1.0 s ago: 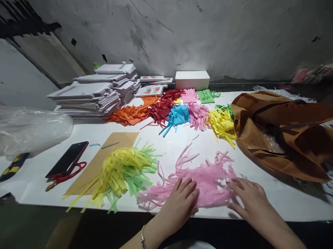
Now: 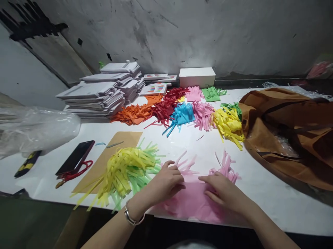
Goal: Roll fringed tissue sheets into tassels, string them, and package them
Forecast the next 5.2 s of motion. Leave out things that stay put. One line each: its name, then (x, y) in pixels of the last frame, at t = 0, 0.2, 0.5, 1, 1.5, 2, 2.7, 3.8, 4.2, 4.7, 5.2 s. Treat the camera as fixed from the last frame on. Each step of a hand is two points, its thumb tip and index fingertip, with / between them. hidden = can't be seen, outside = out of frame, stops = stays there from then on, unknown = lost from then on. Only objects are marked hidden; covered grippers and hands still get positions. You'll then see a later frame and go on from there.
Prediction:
pink fringed tissue sheet: (191, 196) (192, 195) (194, 197) (195, 196) (204, 189) (204, 185) (203, 183) (197, 182) (201, 182) (202, 182) (202, 186)
left hand: (184, 185)/(181, 190) (178, 187)/(180, 192) (188, 190)/(187, 178) (191, 187)/(195, 193) (185, 174)/(186, 177) (196, 171)/(195, 171) (194, 174)/(191, 174) (150, 174)/(162, 170) (197, 203)/(204, 198) (193, 194)/(199, 197) (190, 192)/(196, 194)
right hand: (208, 190)/(198, 182) (211, 188)/(207, 197) (210, 187)/(209, 193) (205, 196)/(194, 177) (255, 189)/(257, 190) (203, 207)/(194, 183) (286, 197)/(289, 182) (208, 200)/(202, 193) (212, 198)/(205, 192) (213, 196)/(207, 188) (215, 193)/(211, 192)

